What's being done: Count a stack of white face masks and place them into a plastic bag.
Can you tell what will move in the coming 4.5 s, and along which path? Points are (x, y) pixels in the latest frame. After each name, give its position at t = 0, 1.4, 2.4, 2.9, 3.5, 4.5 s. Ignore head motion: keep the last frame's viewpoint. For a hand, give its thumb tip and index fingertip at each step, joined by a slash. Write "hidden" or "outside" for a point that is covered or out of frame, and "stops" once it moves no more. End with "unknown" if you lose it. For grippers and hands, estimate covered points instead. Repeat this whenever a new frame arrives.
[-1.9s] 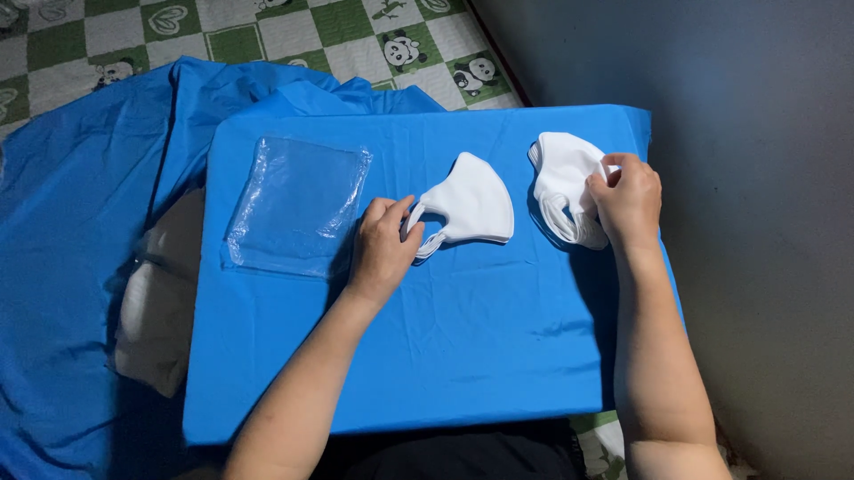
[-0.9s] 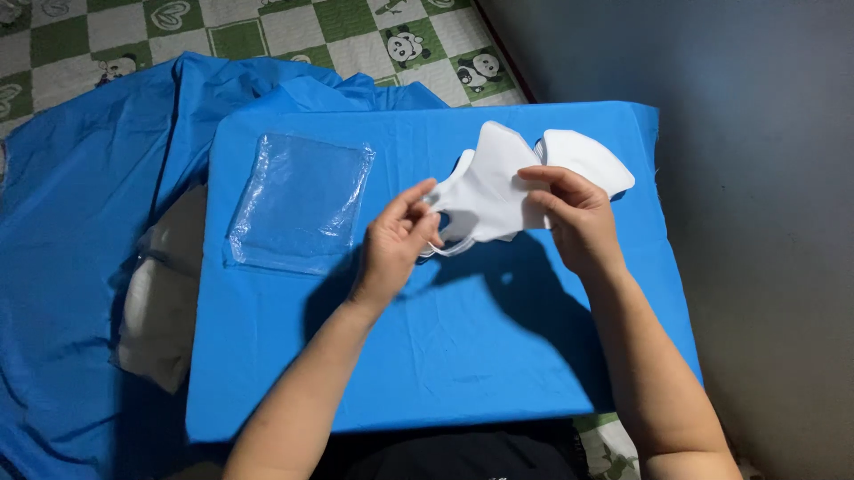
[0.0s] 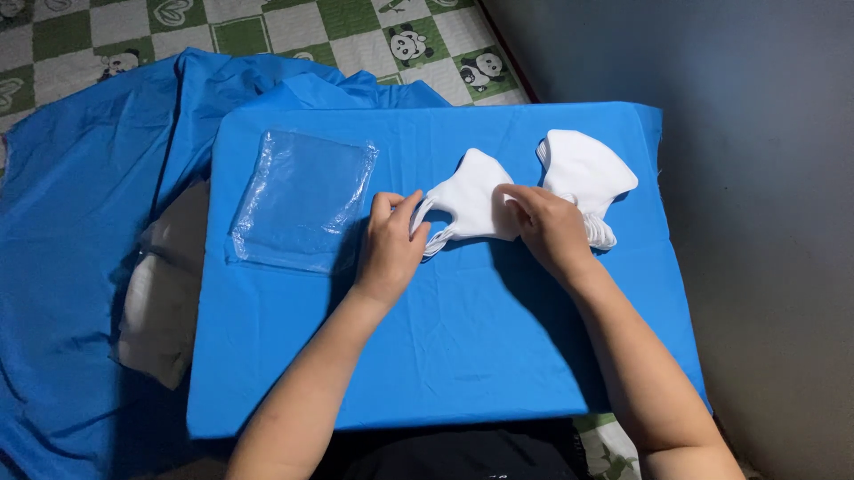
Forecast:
white face mask: (584, 168) (582, 170) (581, 165) (591, 159) (506, 178) (475, 196)
left hand: (425, 226)/(421, 193) (429, 220)/(418, 195) (430, 221)/(417, 194) (435, 211)/(422, 181) (434, 215)/(427, 167) (425, 232)/(423, 200)
right hand: (511, 204)/(501, 187) (606, 180)/(623, 167) (611, 180)/(618, 159) (632, 178)/(617, 146) (550, 197)/(536, 164) (511, 207)/(499, 191)

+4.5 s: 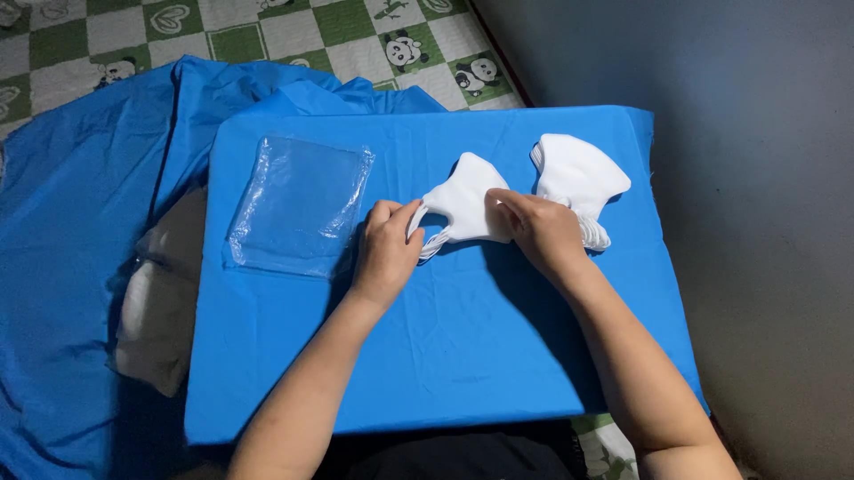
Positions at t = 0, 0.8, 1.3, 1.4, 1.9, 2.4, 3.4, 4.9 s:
white face mask: (579, 172) (579, 172) (574, 173) (574, 173) (574, 174) (570, 174) (487, 191) (479, 198)
left hand: (421, 235)/(419, 203) (426, 227)/(416, 201) (426, 226)/(416, 201) (426, 227)/(416, 201) (424, 226)/(415, 200) (426, 228)/(416, 200) (421, 210)/(422, 178) (429, 226)/(412, 195)
right hand: (505, 209)/(494, 194) (599, 178)/(614, 157) (589, 187)/(610, 169) (590, 188)/(610, 175) (588, 187)/(607, 177) (588, 185)/(602, 181) (518, 199)/(519, 188) (539, 187)/(531, 165)

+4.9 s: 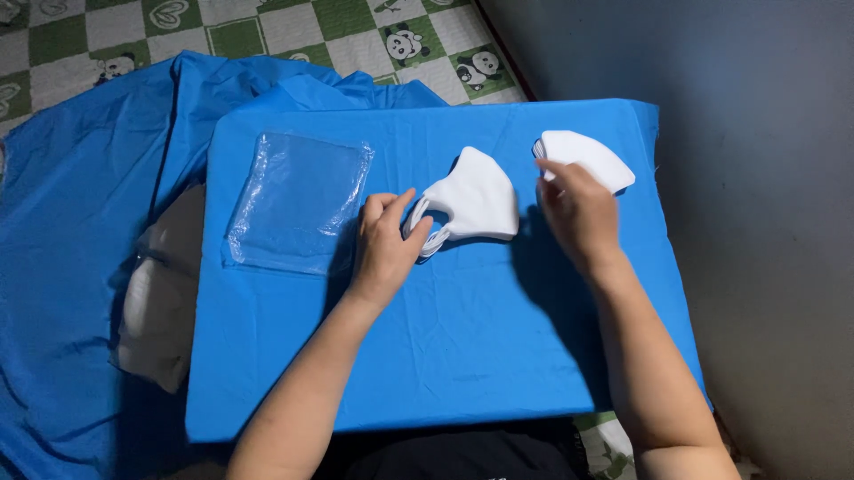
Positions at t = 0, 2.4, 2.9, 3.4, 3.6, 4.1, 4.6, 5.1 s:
white face mask: (584, 160) (584, 160) (578, 166) (574, 159) (524, 181) (488, 183) (479, 189) (475, 192)
left hand: (430, 222)/(414, 191) (433, 277)/(424, 261) (419, 199)/(422, 188) (442, 208)/(434, 178) (481, 240)/(442, 163) (421, 203)/(415, 172) (420, 214)/(426, 191) (425, 220)/(424, 195)
right hand: (542, 182)/(535, 160) (592, 170)/(613, 159) (590, 174)/(606, 172) (578, 169)/(594, 158) (526, 201)/(547, 148) (524, 194)/(516, 162) (514, 187)/(506, 165) (510, 188)/(502, 171)

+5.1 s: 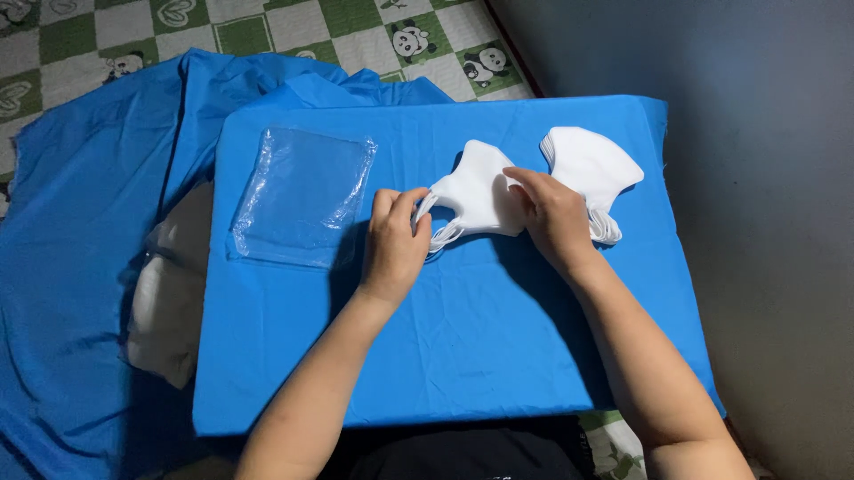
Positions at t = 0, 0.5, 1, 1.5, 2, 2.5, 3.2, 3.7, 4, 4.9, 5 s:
white face mask: (590, 165) (590, 165) (590, 165) (585, 168) (585, 168) (583, 163) (500, 190) (489, 185) (484, 187) stops
left hand: (427, 219)/(426, 194) (428, 221)/(427, 193) (435, 220)/(426, 193) (435, 217)/(423, 192) (435, 217)/(423, 192) (435, 218)/(424, 190) (477, 241)/(454, 177) (428, 206)/(421, 170) (429, 210)/(431, 182) (430, 220)/(429, 191) (430, 220)/(429, 191)
right hand: (514, 186)/(506, 169) (515, 194)/(504, 181) (554, 177)/(552, 155) (606, 178)/(627, 164) (603, 178)/(626, 169) (603, 172)/(613, 158) (546, 200)/(539, 171) (519, 197)/(516, 165) (511, 195)/(509, 167) (517, 195)/(506, 174) (517, 195)/(507, 174)

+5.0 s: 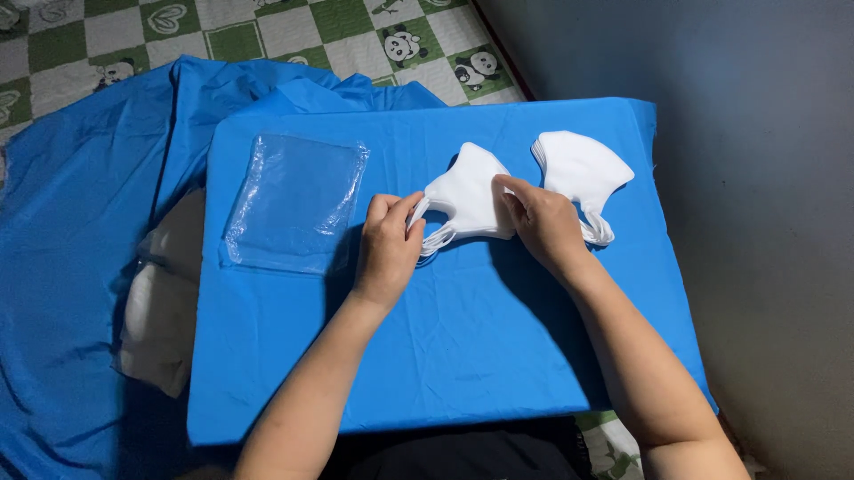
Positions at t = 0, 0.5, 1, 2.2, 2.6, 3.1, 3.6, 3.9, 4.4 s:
white face mask: (582, 168) (582, 168) (582, 168) (575, 171) (575, 168) (564, 165) (492, 170) (477, 187) (470, 195)
left hand: (422, 223)/(421, 194) (424, 230)/(418, 197) (430, 220)/(413, 193) (425, 221)/(411, 194) (425, 223)/(411, 194) (435, 214)/(416, 180) (438, 220)/(426, 173) (425, 216)/(420, 179) (427, 222)/(418, 192)
right hand: (509, 197)/(498, 176) (507, 203)/(499, 180) (587, 172)/(595, 148) (596, 178)/(611, 171) (595, 177)/(614, 161) (609, 152)/(611, 148) (532, 188)/(538, 166) (517, 198)/(517, 158) (510, 204)/(496, 183)

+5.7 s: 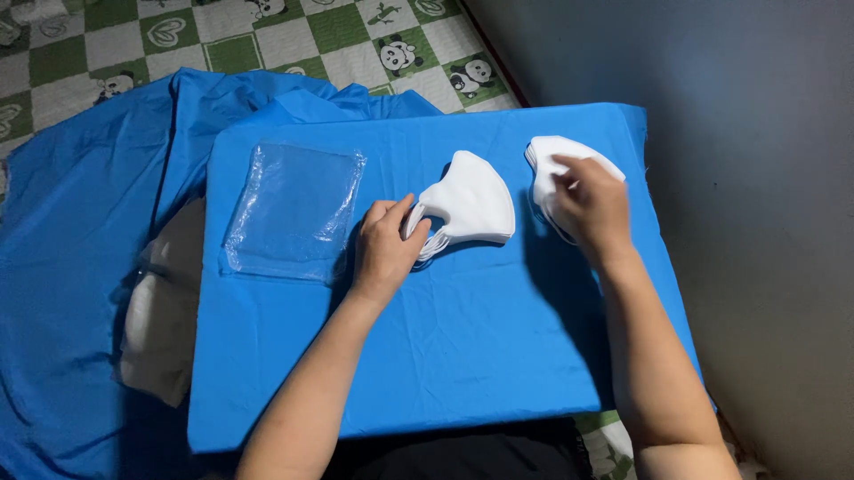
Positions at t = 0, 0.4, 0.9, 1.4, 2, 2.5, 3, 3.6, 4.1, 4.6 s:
white face mask: (566, 159) (566, 159) (567, 174) (564, 175) (537, 168) (489, 190) (478, 190) (468, 197) stops
left hand: (427, 225)/(412, 196) (427, 223)/(410, 196) (424, 222)/(409, 195) (425, 225)/(409, 195) (454, 227)/(431, 177) (434, 220)/(441, 202) (422, 217)/(422, 189) (418, 230)/(413, 196) (426, 223)/(406, 195) (424, 220)/(404, 194)
right hand: (553, 181)/(552, 157) (586, 182)/(601, 170) (585, 182)/(601, 169) (582, 180)/(595, 177) (553, 197)/(559, 154) (525, 193)/(517, 171) (522, 197)/(512, 174) (504, 194)/(492, 182) (549, 178)/(543, 161) (582, 183)/(602, 167)

